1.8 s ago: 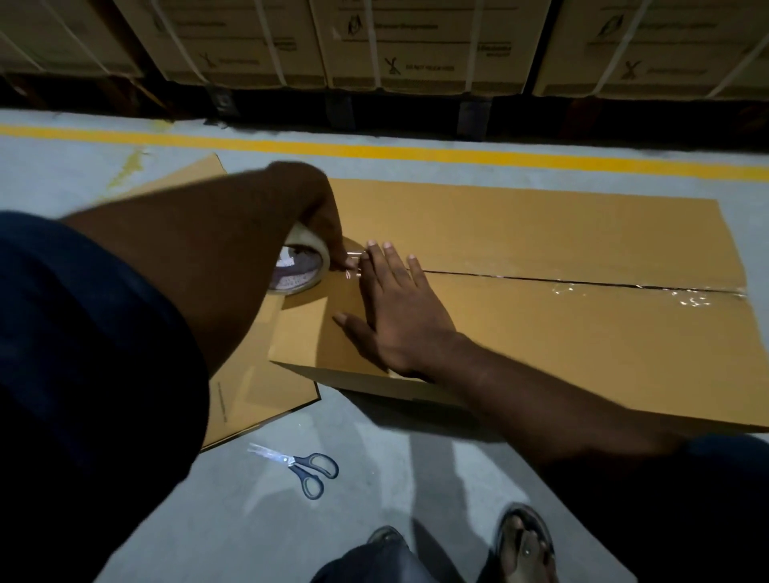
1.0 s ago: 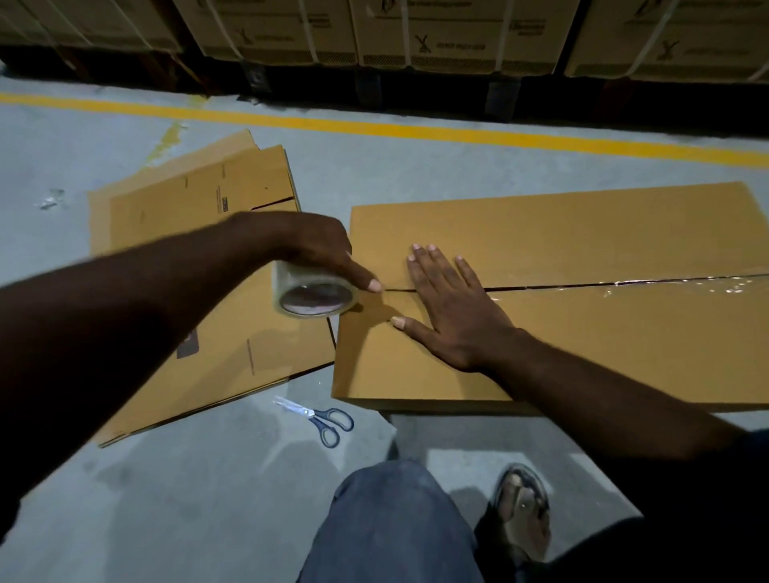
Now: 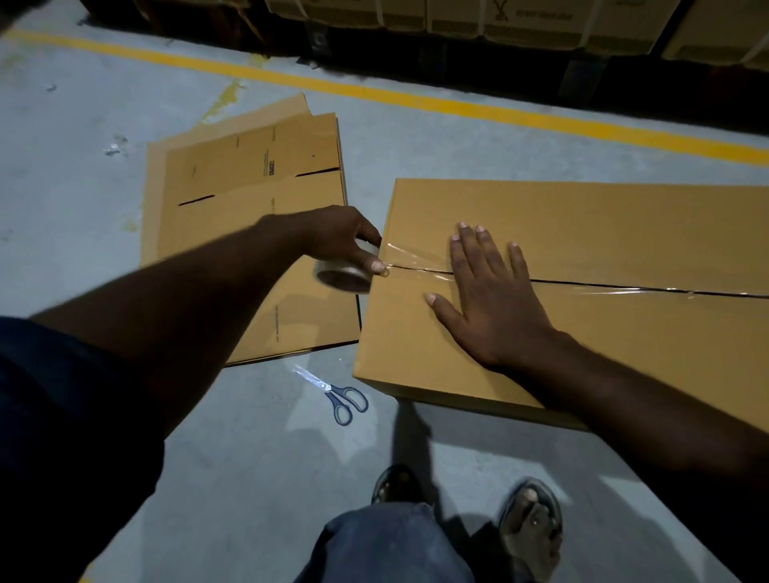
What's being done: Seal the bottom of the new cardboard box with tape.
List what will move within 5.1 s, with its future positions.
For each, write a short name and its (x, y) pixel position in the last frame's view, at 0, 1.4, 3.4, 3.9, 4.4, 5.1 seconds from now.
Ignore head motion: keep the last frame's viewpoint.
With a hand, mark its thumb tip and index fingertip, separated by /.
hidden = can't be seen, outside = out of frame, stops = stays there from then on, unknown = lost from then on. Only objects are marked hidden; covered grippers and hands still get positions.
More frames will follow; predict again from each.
assembled cardboard box: (577, 301) (567, 189) (560, 188) stops
roll of clear tape: (345, 273) (360, 294) (365, 284) (335, 284) (329, 296) (310, 314)
blue-handled scissors: (333, 392) (333, 392) (371, 380) (391, 380) (424, 373) (407, 321)
left hand: (387, 272)/(384, 258) (396, 275)/(392, 257) (384, 274)/(389, 265) (371, 264)/(370, 255) (372, 268)/(363, 261) (347, 281)/(340, 275)
right hand: (426, 290)/(454, 233) (419, 280)/(418, 222) (390, 383)/(394, 382) (377, 407)/(397, 416) (412, 418)/(419, 420) (393, 359)/(408, 370)

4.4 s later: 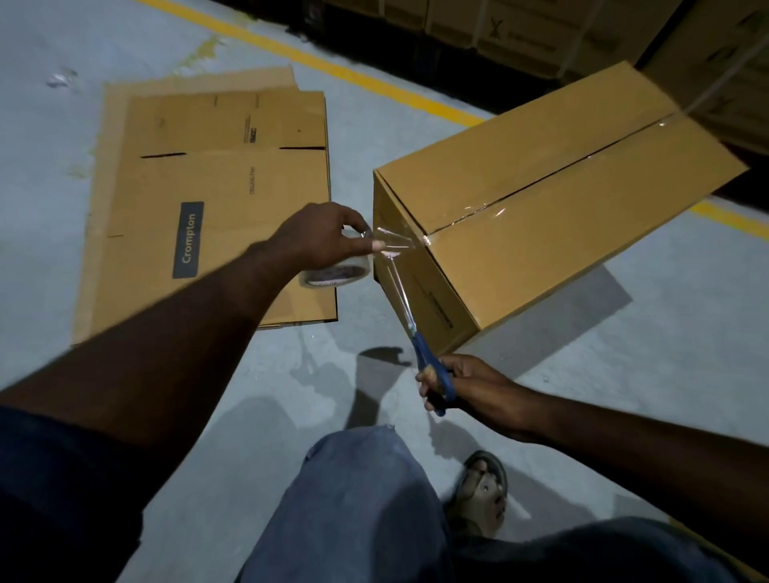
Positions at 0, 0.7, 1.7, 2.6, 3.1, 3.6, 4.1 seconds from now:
roll of clear tape: (336, 264) (311, 280) (257, 376) hidden hidden (302, 402) (297, 405)
blue-handled scissors: (419, 343) (407, 296) (323, 384) (316, 368) (312, 364) (325, 369) (325, 369)
left hand: (384, 242)/(370, 235) (357, 251)/(346, 246) (252, 378)/(251, 377) (308, 371)/(307, 362) (319, 374)/(317, 369) (298, 381)/(293, 368) (318, 354)/(296, 340)
right hand: (417, 376)/(416, 382) (394, 327)/(406, 339) (330, 402)/(340, 392) (312, 363)/(309, 364) (320, 403)/(325, 393) (339, 371)/(345, 354) (380, 338)/(372, 321)

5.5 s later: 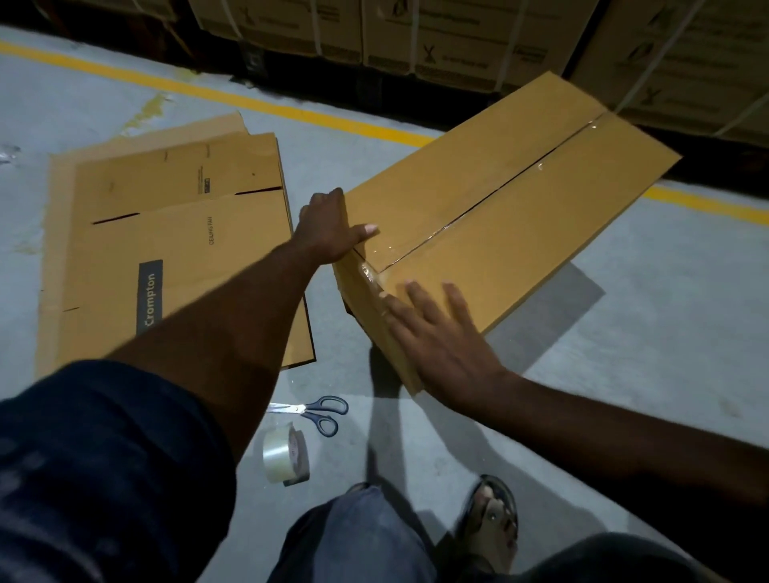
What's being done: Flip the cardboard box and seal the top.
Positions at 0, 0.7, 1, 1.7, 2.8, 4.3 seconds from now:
assembled cardboard box: (499, 210) (461, 207) (444, 208) (456, 202) stops
roll of clear tape: (282, 453) (282, 453) (282, 453) (279, 450) (299, 364) (363, 308)
left hand: (376, 225)/(341, 203) (383, 261)/(344, 254) (364, 275)/(342, 274) (280, 426)/(261, 436) (334, 356)/(322, 325) (371, 308)/(362, 255)
right hand: (409, 363)/(392, 304) (512, 329)/(554, 269) (515, 339)/(557, 267) (284, 422)/(293, 409) (335, 336)/(324, 338) (598, 281)/(605, 294)

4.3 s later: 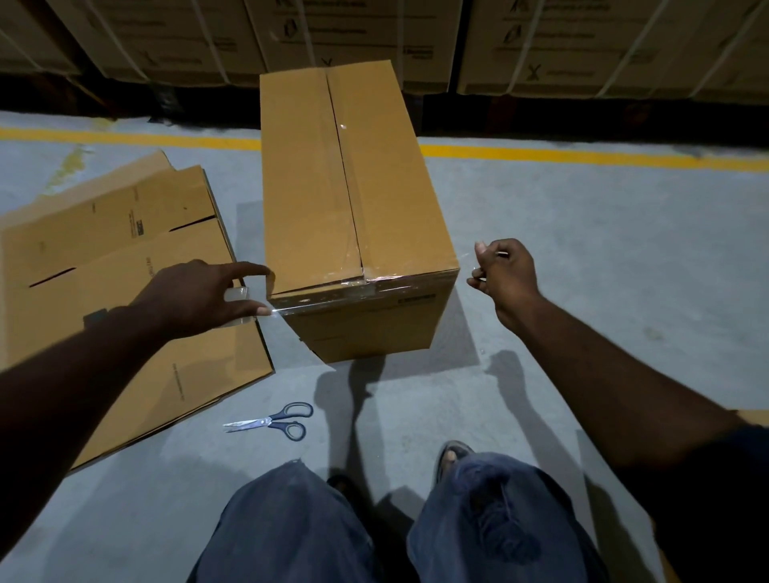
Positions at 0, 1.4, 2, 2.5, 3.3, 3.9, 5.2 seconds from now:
assembled cardboard box: (351, 204) (351, 204) (348, 199) (345, 196) (341, 201) (343, 206) (334, 206)
roll of clear tape: (234, 305) (259, 284) (249, 282) (231, 278) (169, 302) (170, 311) (199, 303)
left hand: (273, 307)/(267, 262) (271, 293)/(272, 266) (270, 292)/(270, 265) (270, 293)/(269, 262) (221, 309)/(224, 288) (224, 308)/(232, 290) (244, 301)/(253, 286)
right hand: (480, 244)/(487, 255) (455, 265)/(438, 257) (351, 297)/(351, 272) (283, 297)/(274, 276) (254, 307)/(261, 285) (254, 310)/(257, 280) (278, 417)/(290, 409)

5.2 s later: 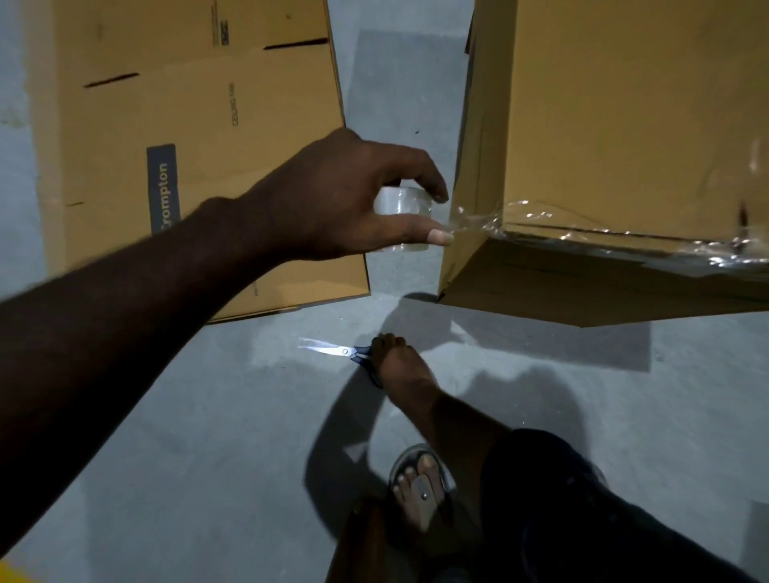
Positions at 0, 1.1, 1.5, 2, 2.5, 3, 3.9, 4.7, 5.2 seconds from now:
assembled cardboard box: (619, 156) (619, 156) (619, 156) (619, 156) (619, 156) (619, 156) (619, 156) (741, 31) (743, 124)
roll of clear tape: (402, 218) (352, 259) (367, 276) (312, 347) (212, 397) (220, 408) (259, 420) stops
blue-handled scissors: (352, 353) (567, 414) (512, 332) (450, 329) (324, 351) (306, 357) (323, 364) stops
left hand: (448, 221)/(443, 185) (460, 233)/(421, 204) (460, 244)/(424, 215) (372, 288)/(354, 278) (216, 372)/(205, 362) (262, 400)/(208, 378) (470, 286)/(486, 239) (599, 134)/(495, 147) outside
right hand: (368, 356)/(382, 347) outside/(557, 499) (518, 405)/(500, 420) (445, 397)/(458, 409) (346, 380)/(369, 377) (330, 390)/(332, 362) (590, 286)/(574, 241) outside outside

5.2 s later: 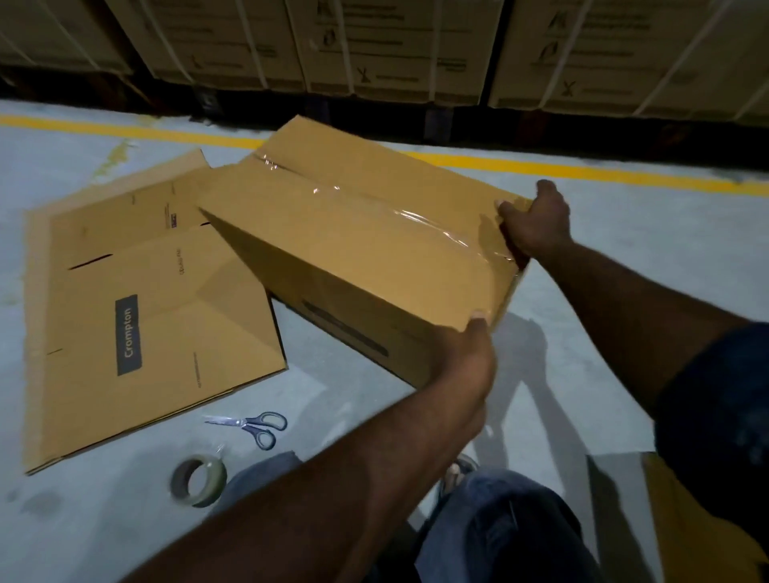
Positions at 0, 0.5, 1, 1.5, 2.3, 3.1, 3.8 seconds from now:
assembled cardboard box: (367, 240) (379, 240) (370, 234) (404, 241) (412, 234) (353, 213) (340, 209)
left hand: (478, 307)/(458, 327) (289, 242)/(284, 252) (242, 206)/(192, 208) (280, 303)/(236, 301) (302, 197)/(268, 176) (283, 242)/(244, 233) (224, 344)/(210, 344)
right hand: (501, 207)/(540, 194) (487, 300)/(505, 301) (498, 276)/(506, 272) (560, 204)/(574, 224) (274, 296)/(274, 314) (367, 262)/(409, 262) (264, 318)/(258, 296)

